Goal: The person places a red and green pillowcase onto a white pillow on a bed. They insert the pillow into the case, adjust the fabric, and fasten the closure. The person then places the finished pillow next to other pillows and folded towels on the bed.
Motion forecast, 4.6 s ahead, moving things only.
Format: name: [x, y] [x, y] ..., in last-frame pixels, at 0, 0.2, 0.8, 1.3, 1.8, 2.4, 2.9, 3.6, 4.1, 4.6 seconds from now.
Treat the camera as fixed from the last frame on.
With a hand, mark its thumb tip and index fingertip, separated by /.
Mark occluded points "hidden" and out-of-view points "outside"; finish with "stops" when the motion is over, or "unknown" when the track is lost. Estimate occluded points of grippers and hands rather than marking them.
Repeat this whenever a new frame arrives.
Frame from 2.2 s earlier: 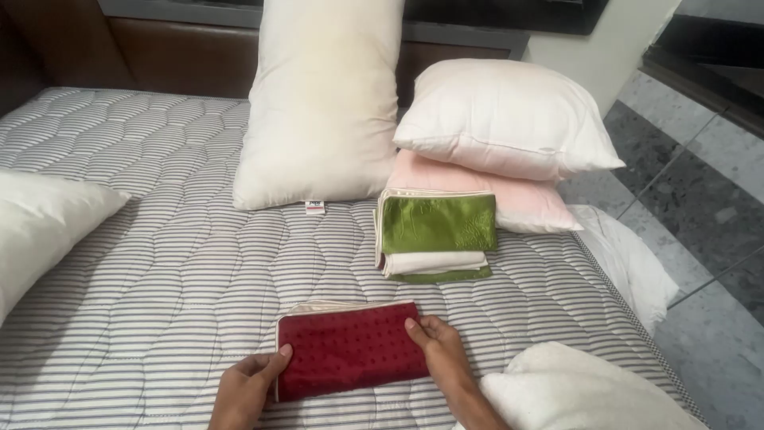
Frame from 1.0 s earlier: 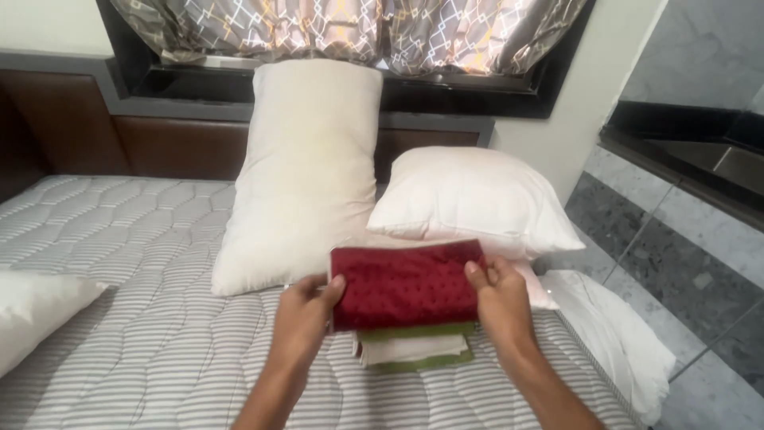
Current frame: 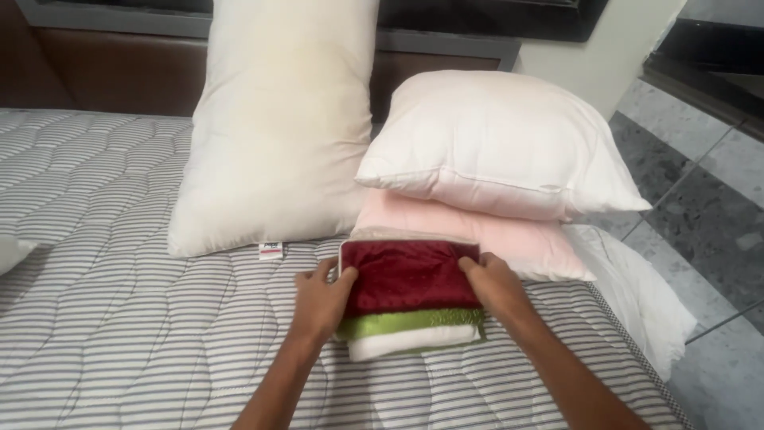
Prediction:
left hand: [351, 273]/[335, 261] [359, 248]/[316, 233] [398, 282]/[380, 256] [399, 289]/[384, 259] [389, 297]/[368, 259] [383, 299]/[355, 261] [400, 305]/[352, 279] [406, 291]/[382, 252] [393, 291]/[377, 264] [396, 310]/[378, 270]
right hand: [466, 259]/[473, 263] [469, 242]/[485, 242] [409, 280]/[412, 250] [410, 282]/[417, 253] [454, 281]/[475, 250] [453, 289]/[485, 253] [455, 294]/[479, 275] [449, 288]/[464, 254] [442, 291]/[450, 264] [446, 297]/[455, 267]

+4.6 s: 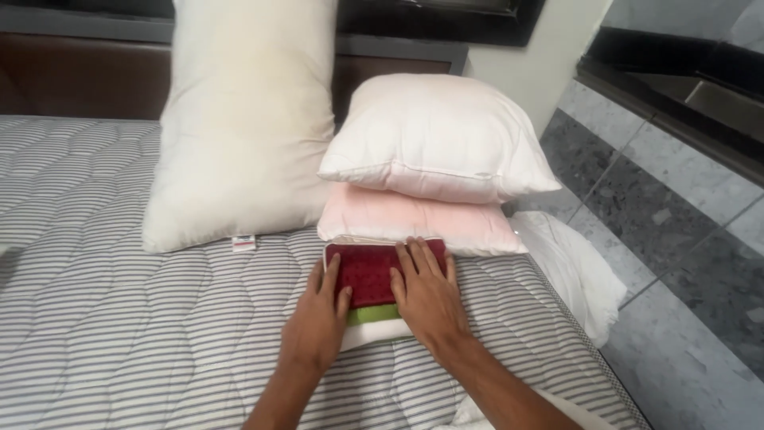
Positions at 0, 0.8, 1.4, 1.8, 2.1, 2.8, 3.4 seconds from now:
red and green pillowcase with beige satin back: [376, 274] [400, 261] stops
left hand: [350, 285]/[333, 252] [278, 344]/[286, 337] outside outside outside outside outside
right hand: [396, 272]/[404, 246] [345, 288]/[349, 257] outside outside outside outside outside

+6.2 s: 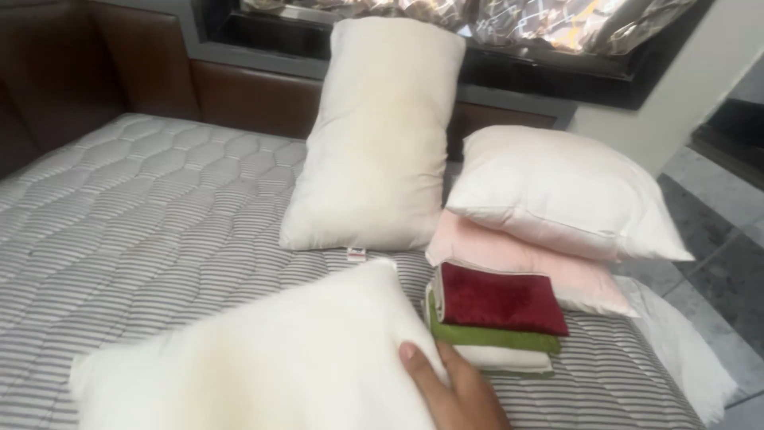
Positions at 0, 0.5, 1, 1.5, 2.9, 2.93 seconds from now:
red and green pillowcase with beige satin back: [499, 299] [499, 299] [499, 299] [499, 299] [501, 243] [506, 239]
square white pillow with yellowish stain: [257, 376] [223, 257] [228, 257] [233, 256] [251, 265] [251, 265]
right hand: [405, 340]/[417, 341] [315, 200]/[336, 200] [295, 258]/[333, 237] [291, 263]/[327, 234] [558, 218]/[555, 201] [575, 204]/[577, 186]

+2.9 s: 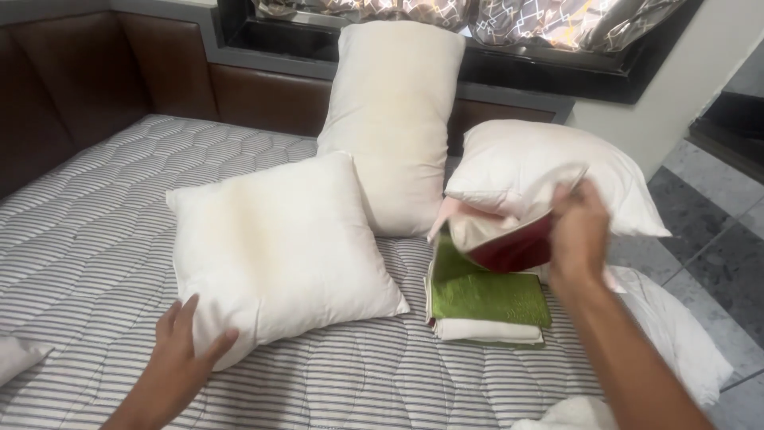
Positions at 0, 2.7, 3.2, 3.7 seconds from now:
red and green pillowcase with beige satin back: [511, 233] [319, 358] [321, 367] [323, 403]
square white pillow with yellowish stain: [277, 251] [260, 231] stops
right hand: [560, 191]/[564, 175] [350, 303]/[354, 268] [461, 418]/[478, 390] [488, 423]/[488, 379]

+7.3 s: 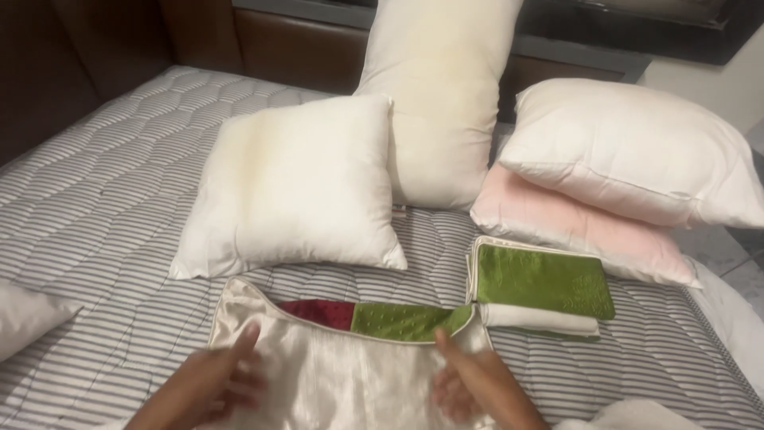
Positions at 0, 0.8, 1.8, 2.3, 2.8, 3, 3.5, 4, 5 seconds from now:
red and green pillowcase with beige satin back: [352, 364] [343, 367] [343, 367] [343, 367] [343, 367] [343, 367] [316, 393] [322, 389] [292, 362]
square white pillow with yellowish stain: [295, 189] [295, 189] [240, 152] [491, 328] [607, 412] [568, 429] outside outside outside
left hand: [251, 310]/[254, 361] [212, 267]/[225, 277] [170, 275]/[161, 265] unknown
right hand: [441, 344]/[442, 387] [406, 218]/[406, 246] [361, 120]/[368, 108] [626, 243]/[637, 266] [752, 401]/[742, 397] outside/[627, 420] [466, 355]/[513, 380] [461, 406]/[504, 405] [460, 328]/[460, 323]

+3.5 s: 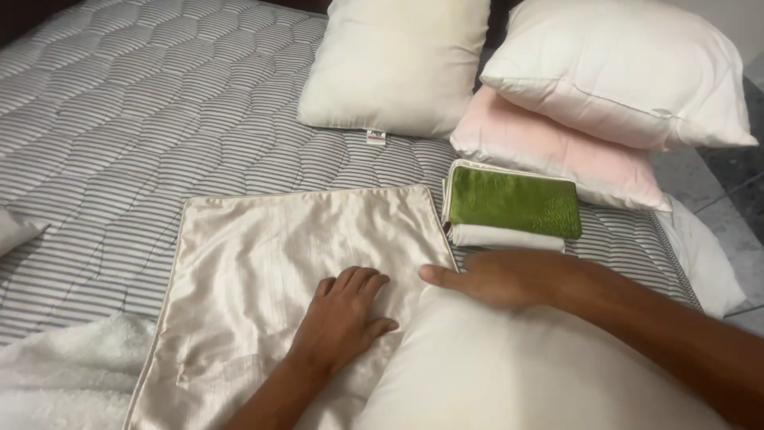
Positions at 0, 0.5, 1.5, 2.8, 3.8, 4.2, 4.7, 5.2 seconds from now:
red and green pillowcase with beige satin back: [292, 311] [298, 307] [267, 282] [303, 261] [299, 260] [298, 243] [290, 238] [291, 224]
square white pillow with yellowish stain: [525, 376] [527, 382] [503, 331] [454, 347] [465, 330] [473, 318] [450, 326] [456, 310]
left hand: [392, 328]/[385, 278] [399, 325]/[388, 295] [374, 264]/[381, 271] [244, 318]/[243, 276] [247, 341]/[241, 304] [260, 352]/[250, 320] [250, 325]/[235, 314] [247, 297]/[231, 278]
right hand: [428, 263]/[475, 292] [422, 312]/[466, 315] [417, 228]/[423, 231] [411, 244]/[419, 247] unknown

